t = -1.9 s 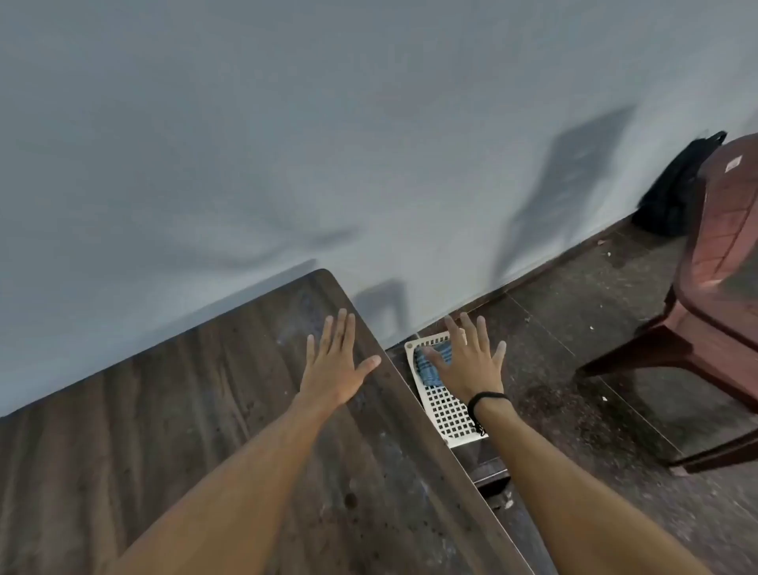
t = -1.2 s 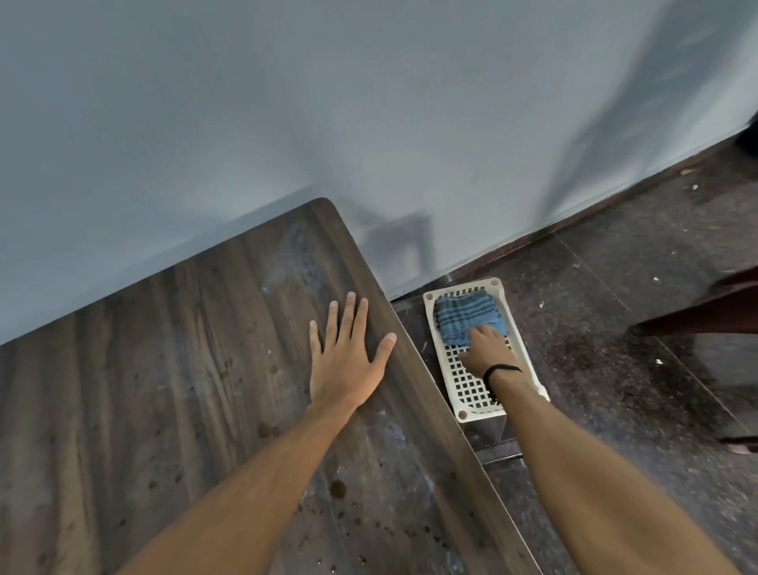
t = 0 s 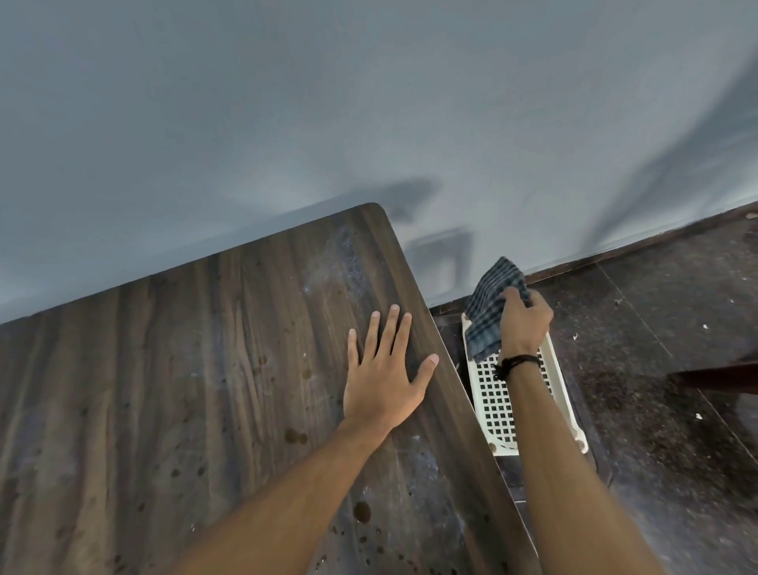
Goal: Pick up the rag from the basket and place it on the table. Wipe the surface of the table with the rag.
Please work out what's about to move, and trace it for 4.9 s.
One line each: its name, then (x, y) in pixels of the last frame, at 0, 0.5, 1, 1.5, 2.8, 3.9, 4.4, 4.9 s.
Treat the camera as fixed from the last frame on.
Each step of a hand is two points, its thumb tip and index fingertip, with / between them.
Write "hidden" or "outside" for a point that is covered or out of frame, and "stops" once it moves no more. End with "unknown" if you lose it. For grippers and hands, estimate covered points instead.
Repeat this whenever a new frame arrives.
blue checkered rag: (494, 306) (408, 281) (382, 346) (382, 346) (354, 305) (353, 242) (358, 231) (361, 234)
left hand: (430, 355)/(403, 311) (342, 314)/(310, 278) (290, 328)/(273, 300) (289, 326)/(273, 301) (292, 327)/(285, 298) (302, 299)/(294, 273) stops
right hand: (506, 293)/(503, 296) (428, 257)/(429, 257) (404, 336)/(415, 321) (411, 327)/(435, 303) (337, 301)/(348, 268) (334, 238)/(351, 213) (338, 225)/(357, 205) (341, 228)/(360, 207)

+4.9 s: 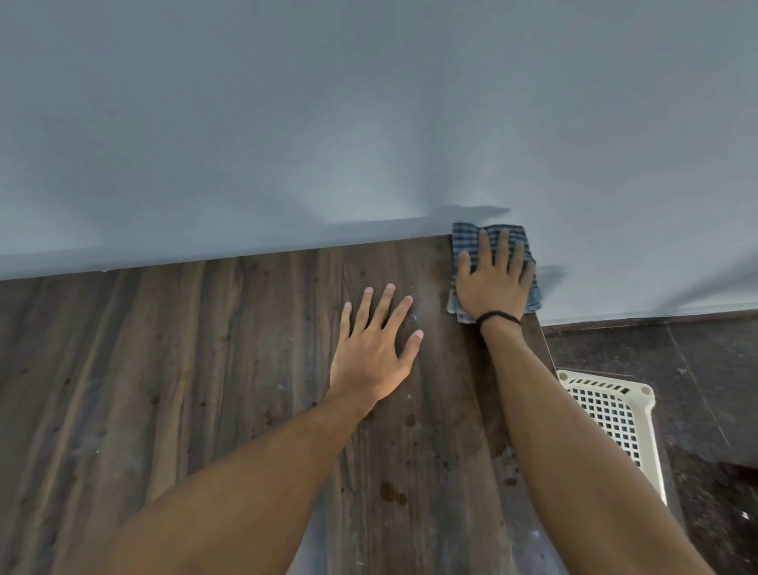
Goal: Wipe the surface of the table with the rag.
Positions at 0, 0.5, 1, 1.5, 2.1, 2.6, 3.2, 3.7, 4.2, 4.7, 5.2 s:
blue checkered rag: (494, 272) (505, 292) (509, 342) (515, 389) (527, 407) (482, 325) (458, 267) (492, 280) (489, 282) (495, 340) (496, 340)
right hand: (464, 255)/(486, 233) (472, 275)/(491, 249) (473, 326)/(492, 295) (481, 373)/(500, 338) (494, 389)/(517, 353) (448, 317)/(459, 283) (430, 256)/(442, 228) (464, 268)/(479, 244) (457, 273)/(465, 244) (468, 320)/(479, 294) (521, 321)/(532, 319)

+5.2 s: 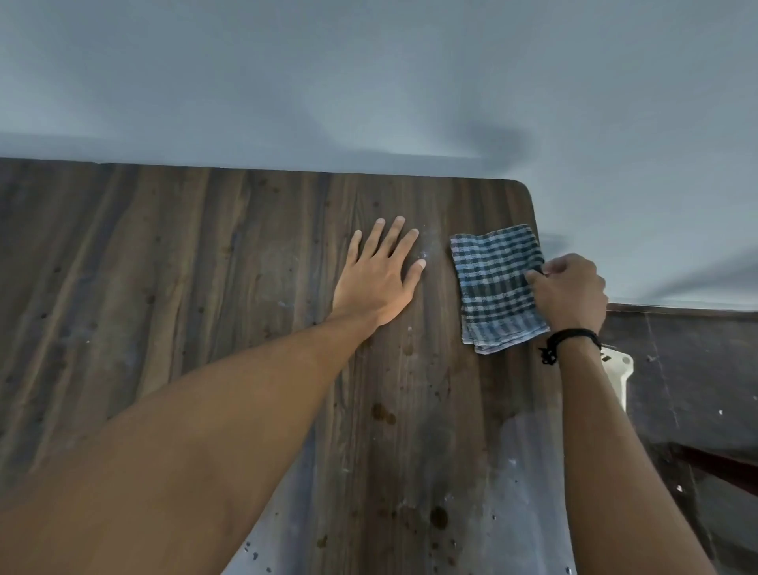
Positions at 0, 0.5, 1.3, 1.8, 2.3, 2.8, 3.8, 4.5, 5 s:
blue checkered rag: (501, 288) (501, 271) (496, 290) (479, 288) (476, 304) (510, 247) (499, 282) (525, 333) (521, 354)
left hand: (418, 260)/(409, 229) (418, 262)/(408, 230) (421, 261)/(413, 223) (431, 278)/(443, 251) (425, 274)/(434, 245) (414, 260)/(408, 228) (408, 261)/(405, 231) (395, 337)/(383, 297) (414, 366)/(385, 298)
right hand: (530, 270)/(540, 271) (494, 298)/(491, 297) (481, 291)/(518, 260) (461, 314)/(480, 274) (442, 294)/(453, 264) (483, 228)/(500, 205) (465, 268)/(474, 236) (485, 321)/(494, 286) (481, 345)/(489, 304)

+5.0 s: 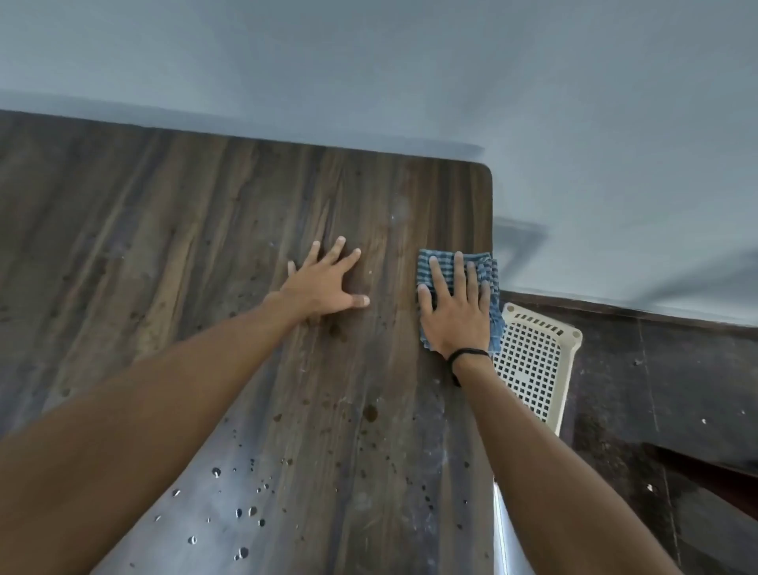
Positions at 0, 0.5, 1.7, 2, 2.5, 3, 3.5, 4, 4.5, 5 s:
blue checkered rag: (458, 301) (438, 324) (411, 195) (431, 239) (457, 382) (447, 393) (448, 379) (437, 386) (446, 417) (462, 429)
left hand: (369, 300)/(355, 248) (367, 346)/(357, 262) (366, 343)/(358, 253) (367, 341)/(358, 250) (367, 345)/(357, 255) (341, 426)/(346, 316) (343, 424)/(350, 311) (342, 424)/(349, 311) (342, 427)/(346, 318) (330, 483)/(334, 364)
right hand: (425, 289)/(438, 260) (402, 315)/(411, 284) (382, 189)/(386, 167) (402, 230)/(407, 205) (417, 384)/(423, 347) (404, 379)/(418, 343) (408, 376)/(416, 337) (398, 399)/(393, 359) (400, 413)/(412, 371) (423, 409)/(441, 373)

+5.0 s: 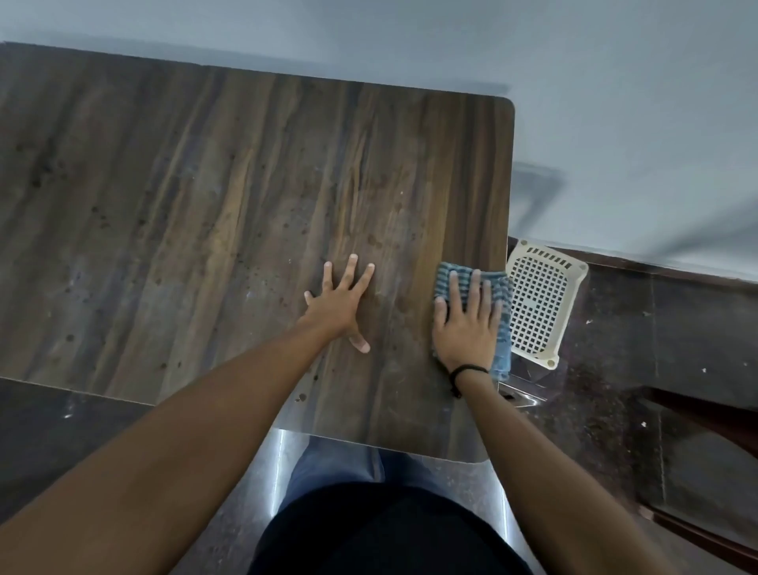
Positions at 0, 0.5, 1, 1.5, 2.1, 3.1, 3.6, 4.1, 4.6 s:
blue checkered rag: (474, 318) (454, 332) (455, 340) (467, 385) (458, 394) (466, 397) (385, 378) (426, 339) (396, 305)
left hand: (366, 354)/(369, 266) (369, 355)/(370, 265) (366, 357)/(370, 266) (363, 364)/(354, 280) (344, 381)/(333, 290) (325, 359)/(325, 273) (311, 346)/(314, 261) (300, 306)/(309, 227) (298, 307)/(308, 226)
right hand: (442, 301)/(459, 276) (422, 342)/(419, 309) (416, 344)/(422, 311) (436, 374)/(448, 342) (426, 387)/(432, 353) (437, 374)/(458, 347) (349, 371)/(365, 340) (391, 331)/(399, 301) (364, 294)/(379, 267)

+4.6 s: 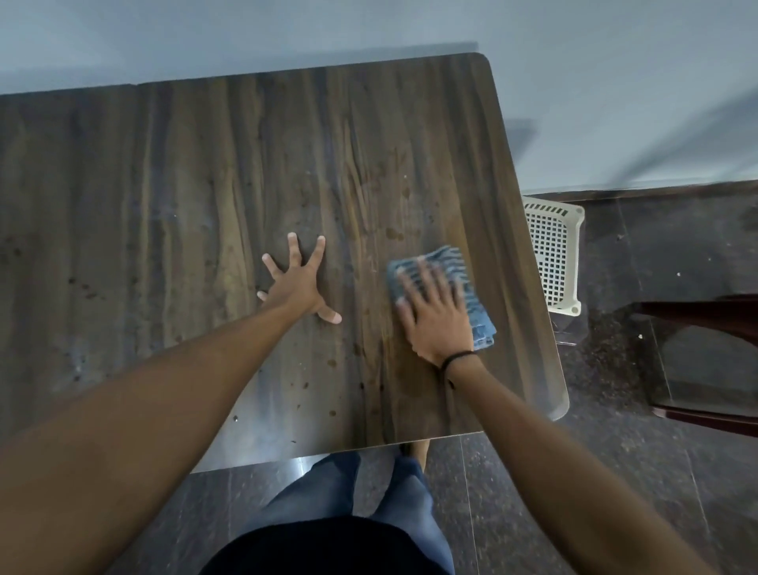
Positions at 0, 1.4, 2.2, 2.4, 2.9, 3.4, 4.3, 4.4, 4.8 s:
blue checkered rag: (439, 300) (430, 211) (456, 139) (441, 128) (422, 117) (413, 117) (438, 85) (427, 86) (383, 94)
left hand: (339, 328)/(324, 241) (345, 269)/(321, 190) (335, 226)/(315, 146) (335, 225)/(315, 146) (350, 206)/(320, 137) (358, 179)/(331, 109) (357, 179)/(330, 108) (356, 180)/(330, 108) (338, 188)/(329, 113)
right hand: (404, 297)/(410, 266) (397, 216)/(397, 189) (421, 123)/(434, 104) (410, 118)/(417, 96) (387, 107)/(392, 86) (379, 113)/(382, 93) (405, 67)/(415, 50) (393, 68)/(405, 51) (352, 91)/(352, 70)

